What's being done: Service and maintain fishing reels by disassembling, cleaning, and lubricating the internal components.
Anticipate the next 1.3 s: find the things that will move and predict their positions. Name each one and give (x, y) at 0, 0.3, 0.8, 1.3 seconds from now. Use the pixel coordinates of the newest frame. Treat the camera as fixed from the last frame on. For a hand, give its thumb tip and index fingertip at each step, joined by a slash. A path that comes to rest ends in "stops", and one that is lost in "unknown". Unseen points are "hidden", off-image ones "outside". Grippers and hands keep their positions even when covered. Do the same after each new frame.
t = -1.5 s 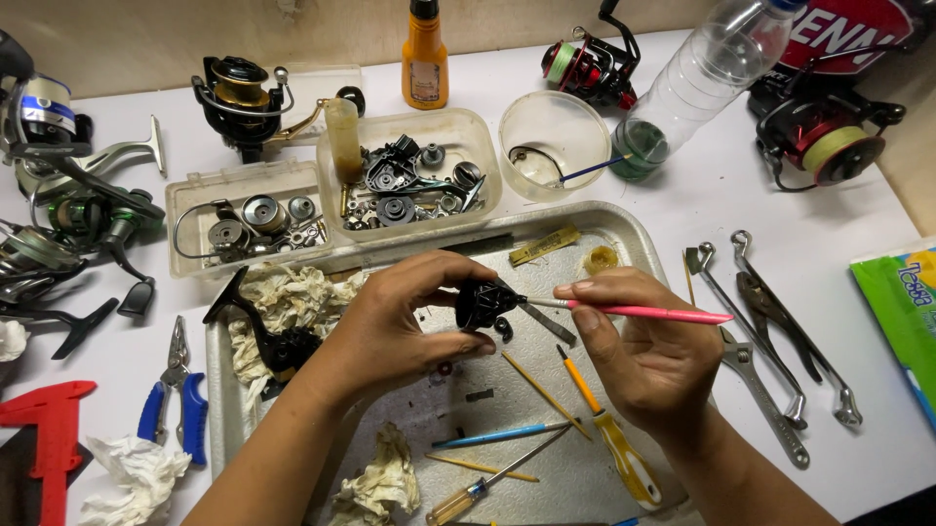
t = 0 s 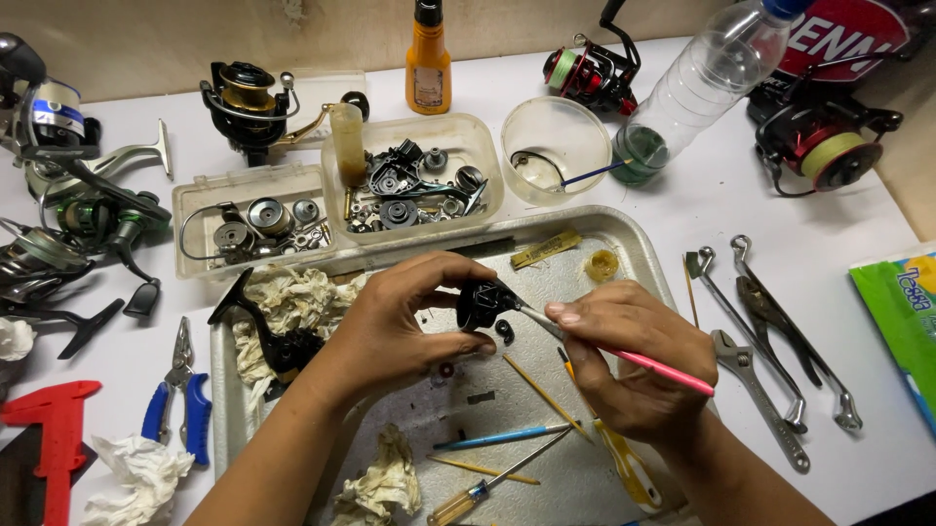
pink-handled brush: (617, 351) (618, 346) (634, 329) (631, 330)
right hand: (566, 331)/(562, 319) (569, 325)/(565, 314) (586, 320)/(583, 303) (581, 315)/(581, 302)

